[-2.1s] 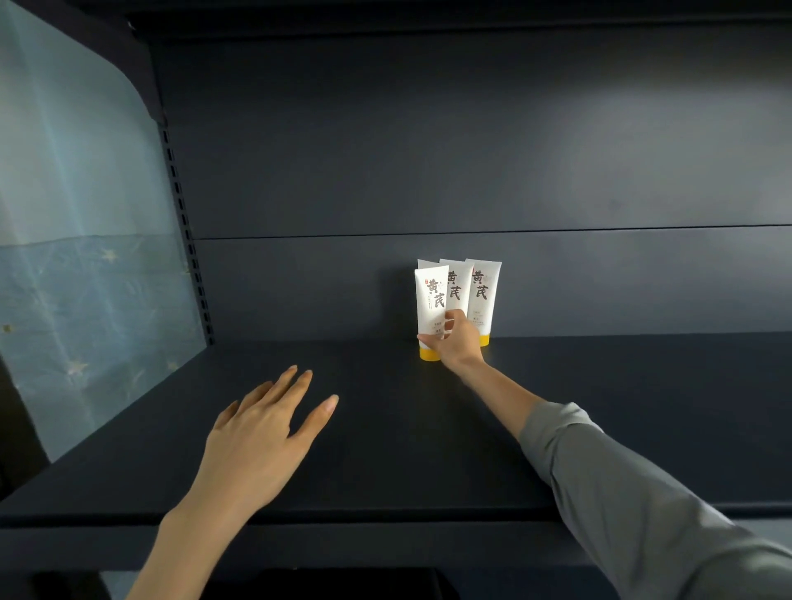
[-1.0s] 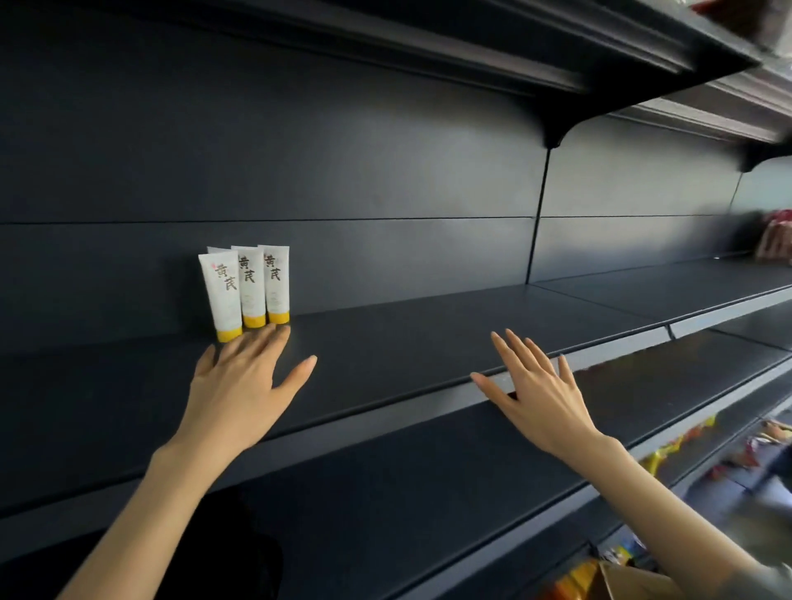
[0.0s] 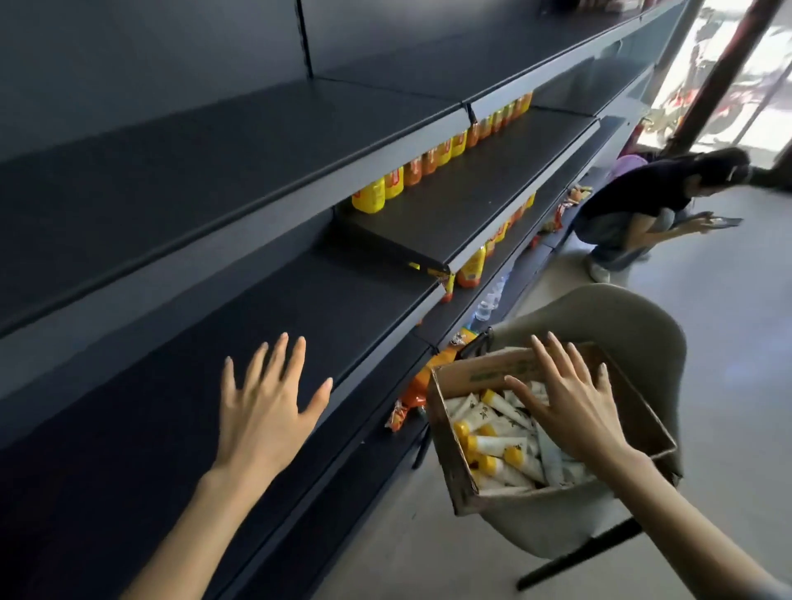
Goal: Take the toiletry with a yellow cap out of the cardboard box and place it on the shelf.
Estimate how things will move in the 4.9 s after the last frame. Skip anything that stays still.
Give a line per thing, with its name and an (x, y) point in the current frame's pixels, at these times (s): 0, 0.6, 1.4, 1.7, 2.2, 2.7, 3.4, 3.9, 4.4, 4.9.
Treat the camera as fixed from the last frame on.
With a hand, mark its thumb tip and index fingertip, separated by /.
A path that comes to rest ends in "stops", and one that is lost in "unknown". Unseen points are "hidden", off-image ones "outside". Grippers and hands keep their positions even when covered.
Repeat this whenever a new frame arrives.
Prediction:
white tube with yellow cap: (504, 471) (504, 471) (523, 459) (519, 448) (474, 395) (451, 384) (439, 380) (437, 382) (436, 387) (429, 391)
white tube with yellow cap: (497, 444) (497, 444) (497, 444) (497, 444) (497, 444) (497, 444) (497, 444) (490, 443) (480, 428) (461, 431)
left hand: (334, 374)/(297, 346) (412, 385)/(398, 355) (441, 389)/(430, 370) (446, 381)/(436, 364) (464, 388)/(462, 385) (462, 382)/(460, 383) (452, 381)/(443, 375) (449, 383)/(442, 378) (448, 388)/(441, 382) (442, 391)/(434, 385)
right hand: (511, 380)/(533, 331) (528, 430)/(561, 416) (516, 441)/(520, 463) (509, 437)/(508, 447) (472, 411)/(460, 405) (452, 409)/(445, 394) (498, 432)/(528, 459) (496, 426)/(529, 453) (480, 419)/(500, 417) (453, 427)/(463, 426)

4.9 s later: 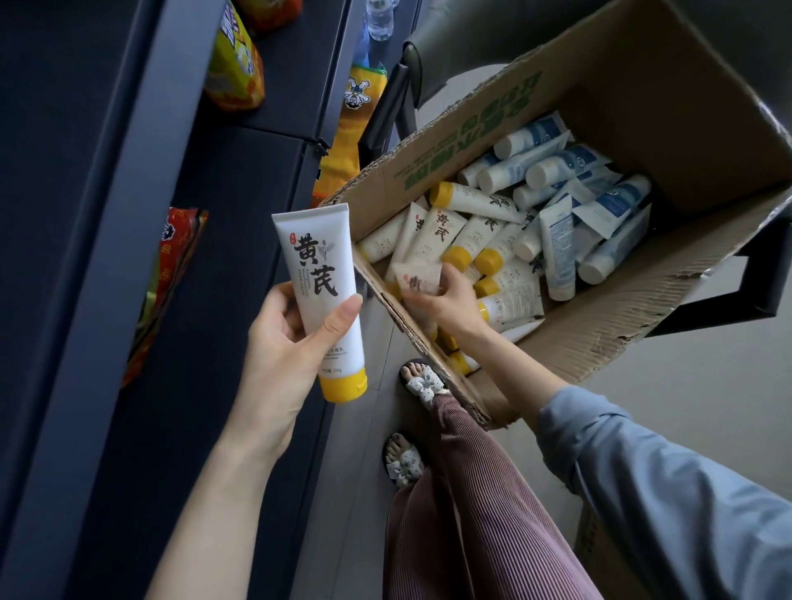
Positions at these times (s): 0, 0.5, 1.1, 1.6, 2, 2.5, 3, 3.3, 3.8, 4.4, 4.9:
white tube with yellow cap: (327, 302) (250, 419) hidden hidden hidden hidden hidden hidden hidden hidden hidden
left hand: (356, 305)/(334, 277) (286, 406)/(277, 346) unknown
right hand: (404, 290)/(420, 276) (411, 261)/(419, 239) unknown

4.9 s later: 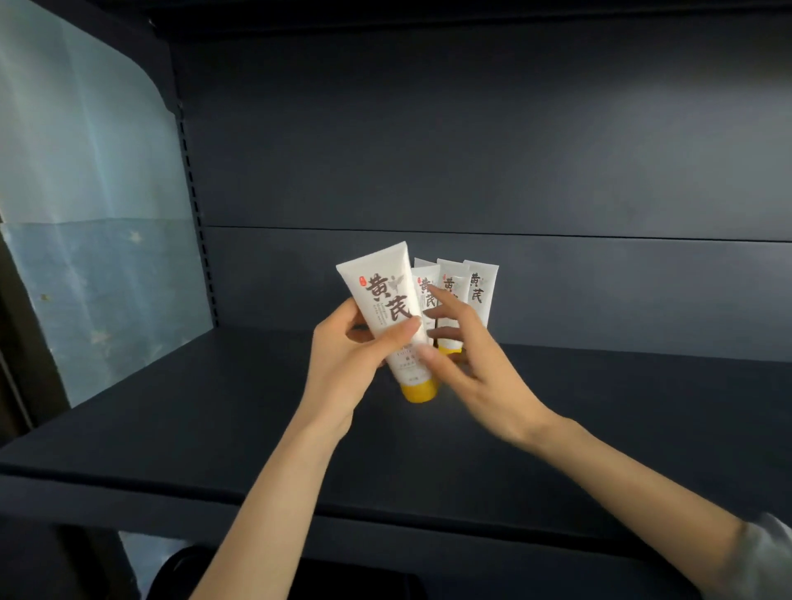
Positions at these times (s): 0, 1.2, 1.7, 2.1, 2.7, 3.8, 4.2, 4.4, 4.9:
white tube with yellow cap: (394, 322) (498, 311) (483, 314) (484, 315) (487, 315) (487, 315) hidden hidden hidden
left hand: (414, 325)/(401, 300) (348, 402)/(325, 333) (344, 406)/(319, 335) (341, 409)/(317, 339) (335, 429)/(320, 357) outside outside outside outside
right hand: (419, 344)/(424, 286) (485, 333)/(503, 312) (472, 337)/(492, 316) (476, 330)/(500, 318) (571, 406)/(603, 354) unknown

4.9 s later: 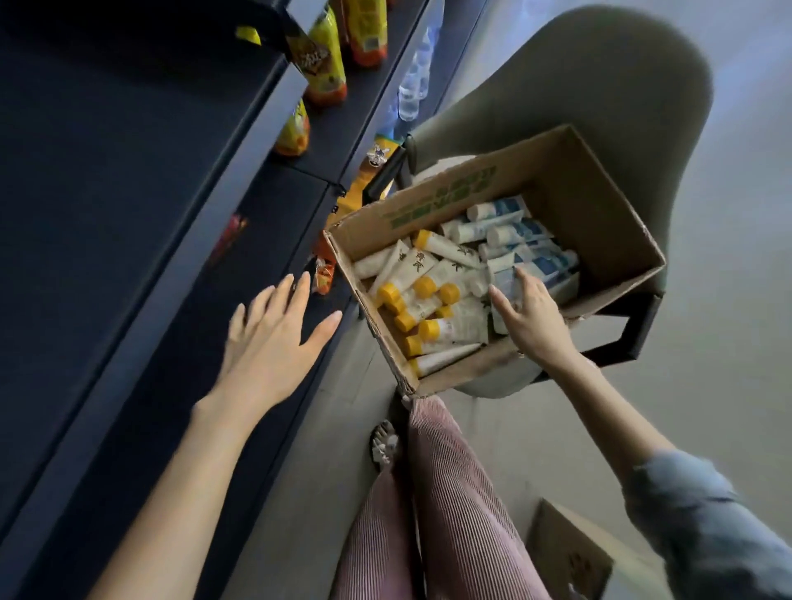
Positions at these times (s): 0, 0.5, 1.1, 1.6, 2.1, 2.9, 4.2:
white tube with yellow cap: (454, 329) (446, 323) (434, 291) (380, 269) (333, 251) (314, 254) outside
white tube with yellow cap: (407, 275) (407, 275) (407, 275) (407, 275) (407, 275) (405, 270) (283, 170)
left hand: (335, 314)/(302, 268) (358, 284)/(332, 250) (340, 264)/(342, 250) (379, 259)/(390, 264) (338, 249)/(347, 242) (323, 252)/(326, 249) outside
right hand: (486, 287)/(516, 265) (429, 305)/(434, 321) (424, 310)/(428, 302) (395, 310)/(367, 291) (389, 284)/(383, 284) (381, 264)/(401, 282) (248, 236)/(268, 172)

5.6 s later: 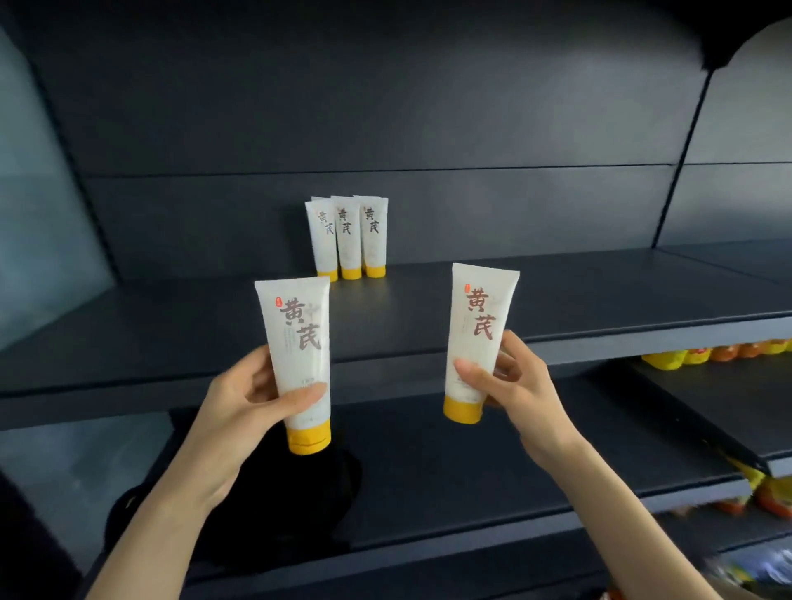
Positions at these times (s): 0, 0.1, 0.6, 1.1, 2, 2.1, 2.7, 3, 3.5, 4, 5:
white tube with yellow cap: (299, 365) (254, 342) (165, 300) (172, 276) (238, 240) (238, 230) (250, 223) (274, 221) (366, 230) (354, 243) (355, 244)
white tube with yellow cap: (475, 343) (438, 334) (357, 230) (330, 246) stops
left hand: (321, 398)/(315, 346) (277, 374)/(273, 326) (192, 328)/(189, 287) (198, 306)/(186, 263) (263, 260)/(247, 230) (262, 251)/(245, 221) (269, 245)/(226, 200) (251, 256)/(220, 221) (245, 312)/(223, 278) (246, 311)/(225, 276) (251, 331)/(241, 292)
right hand: (459, 367)/(461, 339) (423, 358)/(426, 331) (339, 250)/(351, 233) (316, 258)/(335, 245) (307, 211)/(313, 223) (295, 211)/(291, 229) (258, 264)/(247, 250) (280, 263)/(281, 242) (347, 257)/(358, 238) (345, 270)/(360, 253) (438, 295)/(453, 269)

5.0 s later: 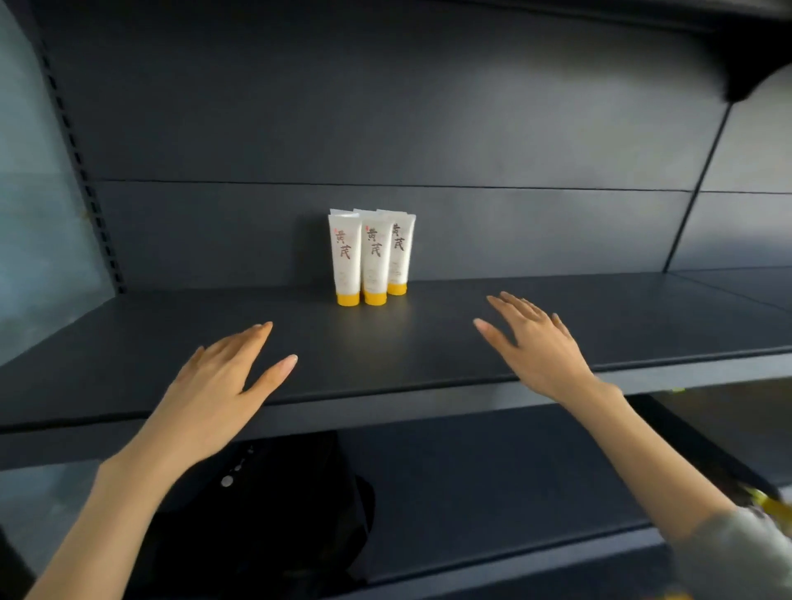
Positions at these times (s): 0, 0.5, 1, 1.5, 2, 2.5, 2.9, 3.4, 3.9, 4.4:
left hand: (290, 361)/(271, 314) (388, 394)/(354, 329) (615, 489)/(538, 416) (693, 578)/(637, 514) outside/(713, 580) outside outside outside outside outside
right hand: (479, 322)/(489, 292) (651, 412)/(662, 358) outside outside outside outside outside outside outside outside

